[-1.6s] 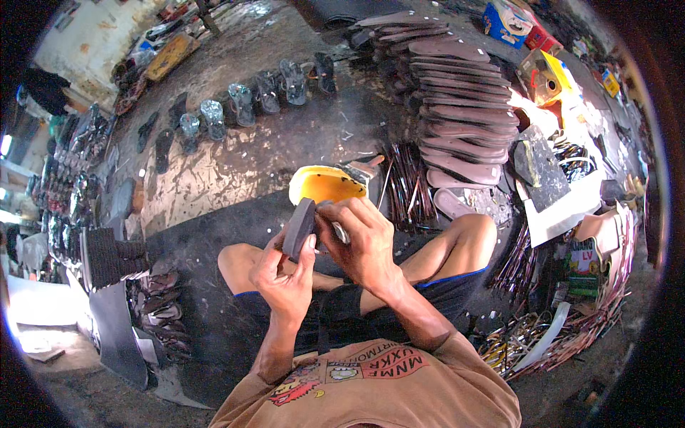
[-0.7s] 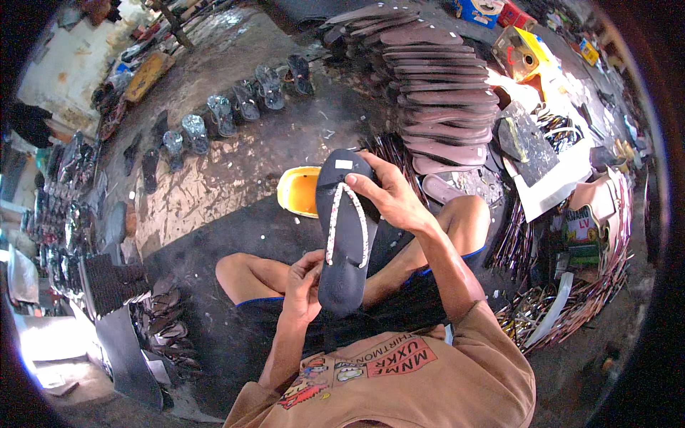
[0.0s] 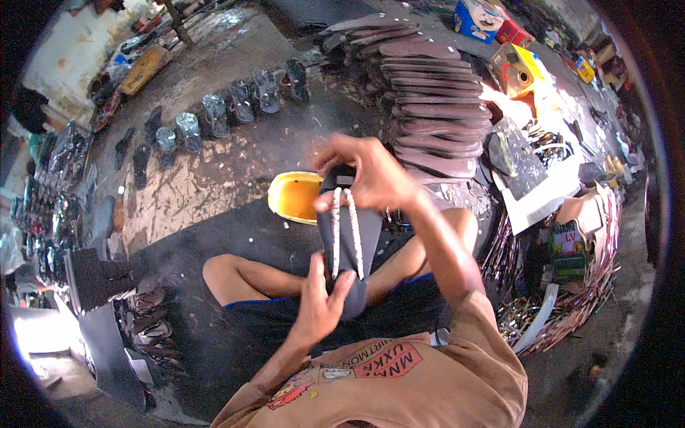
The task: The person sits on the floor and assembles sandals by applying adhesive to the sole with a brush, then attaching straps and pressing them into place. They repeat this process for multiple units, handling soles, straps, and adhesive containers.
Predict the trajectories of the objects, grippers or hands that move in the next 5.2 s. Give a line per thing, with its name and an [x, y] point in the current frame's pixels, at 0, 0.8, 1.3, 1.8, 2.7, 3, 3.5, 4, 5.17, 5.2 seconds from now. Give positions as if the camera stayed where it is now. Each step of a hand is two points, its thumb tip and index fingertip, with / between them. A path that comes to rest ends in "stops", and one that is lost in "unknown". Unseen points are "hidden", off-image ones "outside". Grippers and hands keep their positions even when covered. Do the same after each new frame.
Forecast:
black sandal with white strap: [348, 241] [219, 227] [218, 230] [222, 239] [277, 230] [273, 233] [281, 235] [265, 206] [278, 202] [268, 199]
glue brush with yellow-tipped handle: [339, 172] [339, 172] [372, 143] [320, 199] [313, 180] [305, 247] [368, 104] [302, 271] [314, 257] [330, 281]
left hand: [340, 266]/[328, 252] [253, 253]/[222, 234] [203, 259]/[218, 235] [206, 264]/[221, 245] [243, 254]/[271, 233] [243, 264]/[272, 243] [241, 273]/[276, 260] [232, 228]/[258, 211] [246, 230]/[266, 206] [247, 227]/[261, 203]
right hand: [313, 219]/[303, 163] [347, 185]/[346, 192] [347, 149]/[355, 147] [316, 196]/[324, 191] [296, 200]/[309, 178] [280, 220]/[285, 206] [315, 139]/[325, 130] [289, 271]/[294, 258] [299, 260]/[306, 243] [297, 280]/[302, 260]

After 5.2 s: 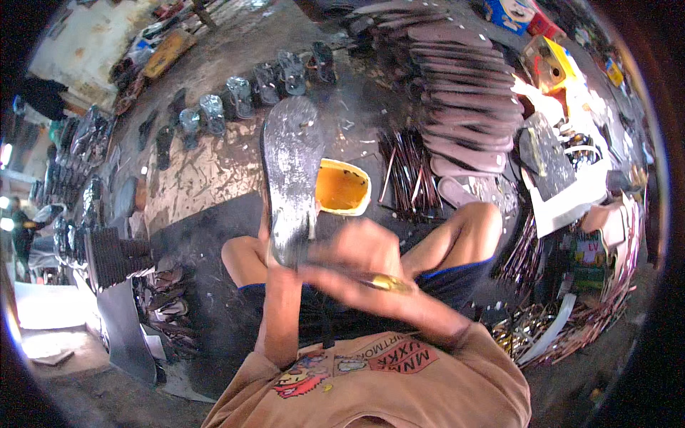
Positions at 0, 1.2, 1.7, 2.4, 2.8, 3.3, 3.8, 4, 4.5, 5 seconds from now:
black sandal with white strap: [291, 182] [288, 164] [325, 198] [319, 197] [288, 169] [126, 164] [148, 168] [155, 163] [158, 149] [158, 149]
glue brush with yellow-tipped handle: [348, 271] [352, 261] [405, 161] [422, 68] [360, 189] [435, 161] [443, 134] [449, 122] [458, 139] [411, 183]
left hand: [268, 209]/[284, 185] [267, 204]/[280, 178] [295, 229]/[309, 192] [294, 231]/[311, 215] [268, 191]/[277, 169] [120, 182]/[123, 169] [138, 178]/[140, 178] [145, 174]/[145, 174] [185, 213]/[182, 208] [231, 303]/[224, 291]
right hand: [314, 267]/[321, 246] [324, 274]/[333, 257] [361, 160]/[374, 153] [367, 94]/[385, 88] [316, 215]/[324, 201] [408, 171]/[422, 167] [413, 152]/[429, 152] [422, 146]/[438, 148] [466, 140]/[481, 143] [424, 178]/[415, 183]

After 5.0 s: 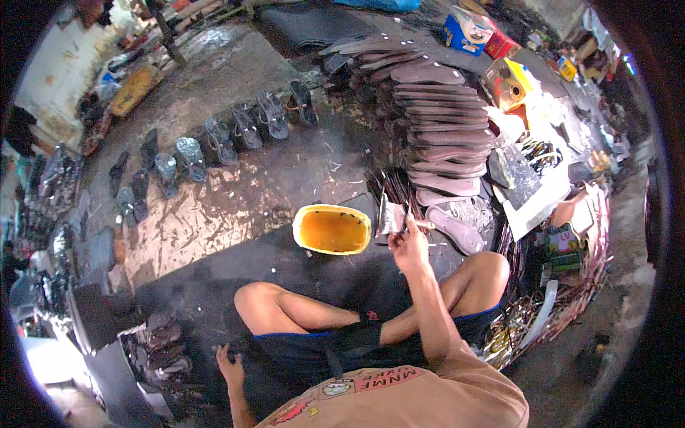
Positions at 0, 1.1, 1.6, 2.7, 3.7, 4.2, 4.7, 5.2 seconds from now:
glue brush with yellow-tipped handle: [400, 218] hidden hidden [515, 157] [515, 157] [515, 157] hidden hidden
yellow glue tub: [332, 229] [338, 250] [343, 263] hidden hidden hidden hidden hidden
dark glue-stained cover sheet: [515, 174] [503, 168] [558, 182] [344, 253] [508, 165] [503, 160] hidden hidden
bundle of glossy brown straps: [390, 193] [390, 193] [390, 193] [390, 193] [390, 193] [390, 216] [385, 235] [397, 248]
mauve sole with white label: [454, 229] [454, 229] [454, 229] [454, 229] [454, 229] [457, 228] [451, 91] [452, 91]
stack of mauve soles: [449, 155] [449, 155] [449, 155] [449, 155] [449, 155] [449, 155] [449, 155] [452, 130]
left hand: [234, 353]/[224, 342] [287, 267]/[284, 253] [293, 272]/[298, 264] [302, 267]/[305, 258] [414, 204]/[365, 187] [389, 223]/[370, 194] [395, 255]/[370, 228] [426, 144]/[439, 82]
right hand: [411, 212]/[403, 217] [514, 183]/[515, 188] [575, 178]/[569, 178] [378, 249]/[375, 241] [506, 166]/[501, 164] [460, 244]/[466, 225] [454, 102]/[463, 84] [452, 95]/[459, 87]

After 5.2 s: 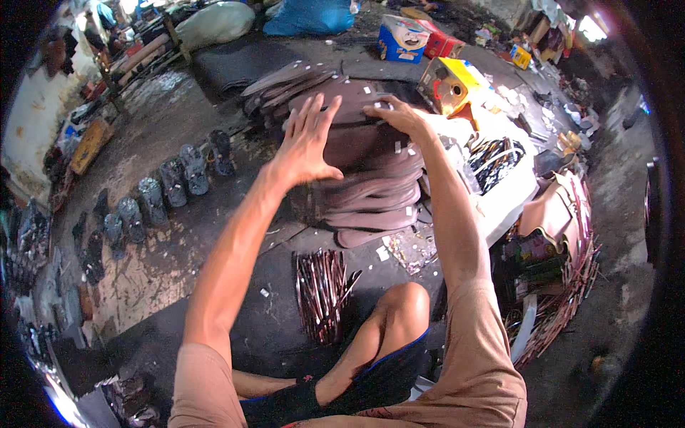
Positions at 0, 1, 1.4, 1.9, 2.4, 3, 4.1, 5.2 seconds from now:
mauve sole with white label: [353, 109] [328, 253] [241, 336] [238, 364] stops
stack of mauve soles: [364, 155] [351, 229] [226, 338] [217, 347] stops
mauve sole with white label: hidden hidden [185, 358] [176, 376] [176, 376] [176, 376] [194, 342] [239, 365]
glossy brown strap: hidden hidden hidden [326, 267] [305, 310] [253, 362] [266, 318] [261, 356]
left hand: [335, 178]/[333, 103] [340, 238]/[306, 197] [221, 333]/[188, 322] [236, 328]/[211, 316] [234, 334]/[223, 314] [251, 371]/[242, 361] [181, 331]/[170, 321] [247, 366]/[231, 348]
right hand: [365, 113]/[380, 101] [367, 225]/[384, 208] [259, 329]/[274, 295] [320, 270]/[329, 264] [301, 314]/[303, 301] [263, 368]/[256, 357] [265, 321]/[266, 313] [254, 356]/[254, 346]

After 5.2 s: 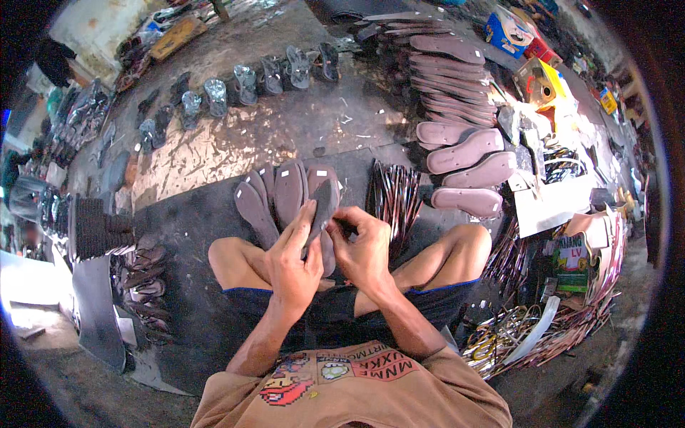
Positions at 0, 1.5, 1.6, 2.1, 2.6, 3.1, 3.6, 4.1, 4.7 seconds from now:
mauve sole with white label: [318, 217] [327, 216] [319, 210] [312, 230] [311, 179] [308, 177] [320, 194] [324, 202] [302, 209]
glossy brown strap: [334, 225] [349, 223] [356, 211] [378, 213] [343, 153] [341, 165] [321, 183] [347, 193] [325, 208]
left hand: [313, 232]/[310, 204] [321, 246]/[303, 194] [308, 253]/[279, 198] [274, 255]/[280, 220] [309, 222]/[306, 203] [315, 228]/[307, 211] [306, 228]/[318, 210] [294, 241]/[285, 211] [313, 226]/[304, 211]
right hand: [328, 222]/[332, 212] [343, 224]/[338, 214] [349, 211]/[345, 199] [386, 205]/[385, 193] [342, 211]/[346, 208] [331, 220]/[341, 218] [348, 226]/[337, 223] [354, 233]/[355, 217] [333, 219]/[337, 208]

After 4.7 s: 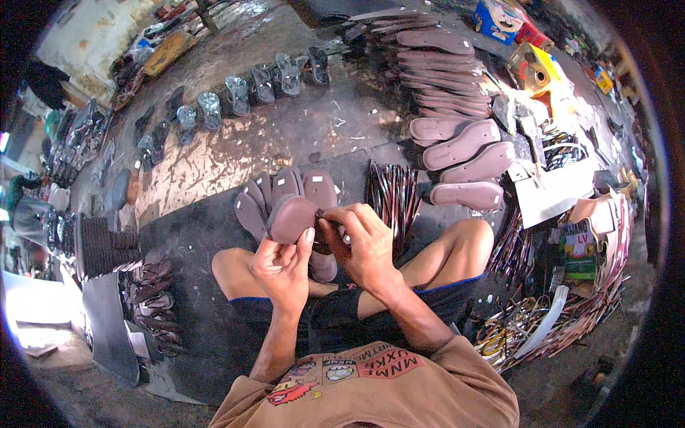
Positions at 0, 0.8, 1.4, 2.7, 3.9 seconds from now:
mauve sole with white label: [292, 219] [308, 228] [319, 246] [149, 298] [187, 361]
glossy brown strap: [319, 215] [328, 226] [339, 233] [156, 288] hidden
glossy brown strap: hidden hidden hidden [395, 171] [361, 207]
left hand: [308, 234]/[298, 220] [319, 240]/[311, 229] [321, 253]/[311, 236] [186, 307]/[177, 312] [354, 210]/[354, 195]
right hand: [328, 225]/[330, 214] [334, 232]/[330, 215] [342, 238]/[337, 219] [398, 170]/[409, 165] [361, 231]/[364, 219]

